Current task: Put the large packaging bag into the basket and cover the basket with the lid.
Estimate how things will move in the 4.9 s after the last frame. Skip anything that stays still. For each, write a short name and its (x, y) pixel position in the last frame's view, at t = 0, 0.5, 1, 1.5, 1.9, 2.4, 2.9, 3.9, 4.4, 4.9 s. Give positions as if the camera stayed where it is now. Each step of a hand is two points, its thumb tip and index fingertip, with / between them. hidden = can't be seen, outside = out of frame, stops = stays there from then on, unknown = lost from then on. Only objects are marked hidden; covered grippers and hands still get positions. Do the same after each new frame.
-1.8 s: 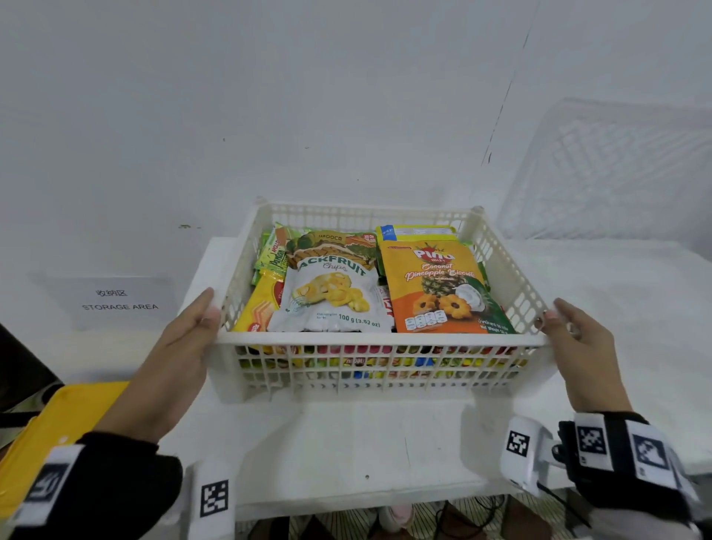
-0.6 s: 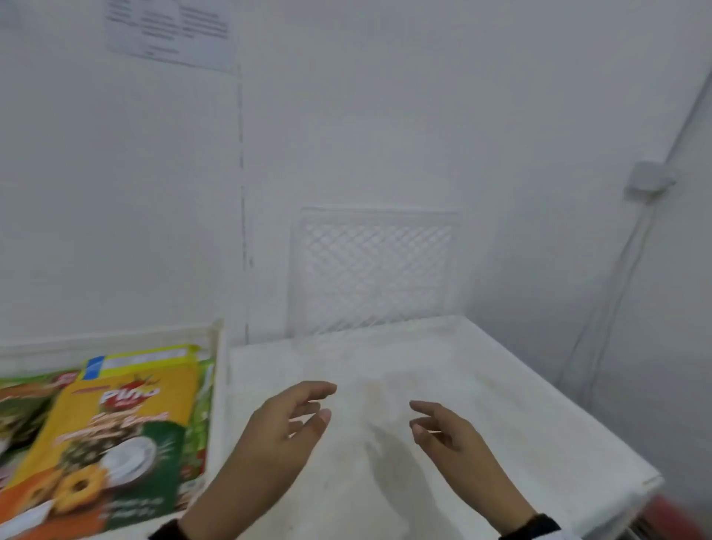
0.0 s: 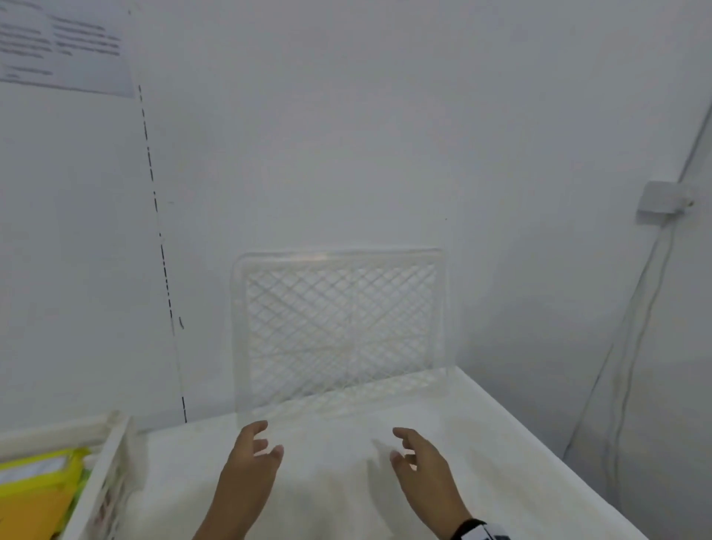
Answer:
translucent lattice basket lid: (347, 334) (347, 334) (347, 334) (350, 331) (327, 306) (211, 295) (12, 352) outside outside outside
left hand: (278, 450)/(271, 425) (243, 427)/(247, 411) (242, 347)/(219, 355) (249, 327)/(227, 329) (167, 304)/(160, 304) outside unknown
right hand: (391, 450)/(389, 428) (417, 413)/(407, 400) (442, 342)/(461, 323) (440, 325)/(448, 311) (434, 292)/(437, 284) (399, 274)/(377, 277) (337, 300)/(290, 326) (138, 463)/(161, 408) outside outside

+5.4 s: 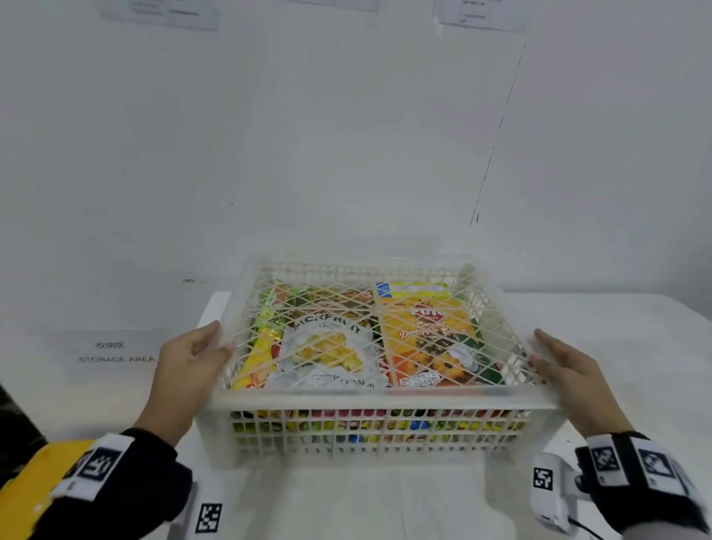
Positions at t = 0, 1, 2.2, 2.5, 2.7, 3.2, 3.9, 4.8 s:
white plastic basket of snack bags: (376, 356) (376, 356) (372, 370) (371, 367) (363, 371) (247, 340) outside (30, 454)
translucent lattice basket lid: (377, 326) (381, 326) (378, 334) (379, 334) (368, 337) (237, 308) outside (12, 435)
left hand: (229, 346)/(213, 322) (214, 338)/(194, 381) (216, 330)/(222, 339) (211, 336)/(215, 345) (197, 340)/(200, 350) (19, 309)/(41, 311) outside outside
right hand: (530, 357)/(534, 332) (541, 348)/(536, 372) (515, 323)/(510, 330) (519, 331)/(525, 337) (508, 323)/(505, 333) (403, 288)/(388, 296) (149, 302)/(153, 310) (135, 431)/(136, 435)

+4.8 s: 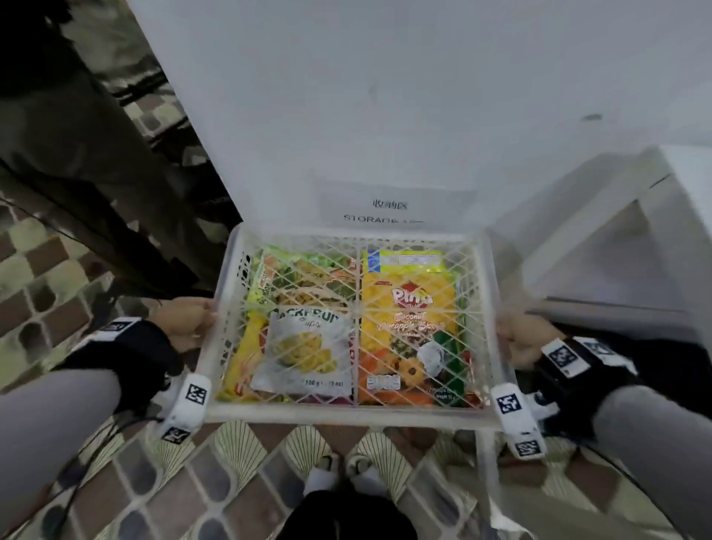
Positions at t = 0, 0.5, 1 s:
white plastic basket of snack bags: (356, 328) (368, 335) (369, 333)
translucent lattice basket lid: (358, 317) (370, 328) (370, 327)
left hand: (212, 324)/(229, 319) (276, 326)/(286, 323) (273, 331)/(282, 324)
right hand: (493, 332)/(485, 333) (466, 348)/(461, 347) (460, 349)/(461, 345)

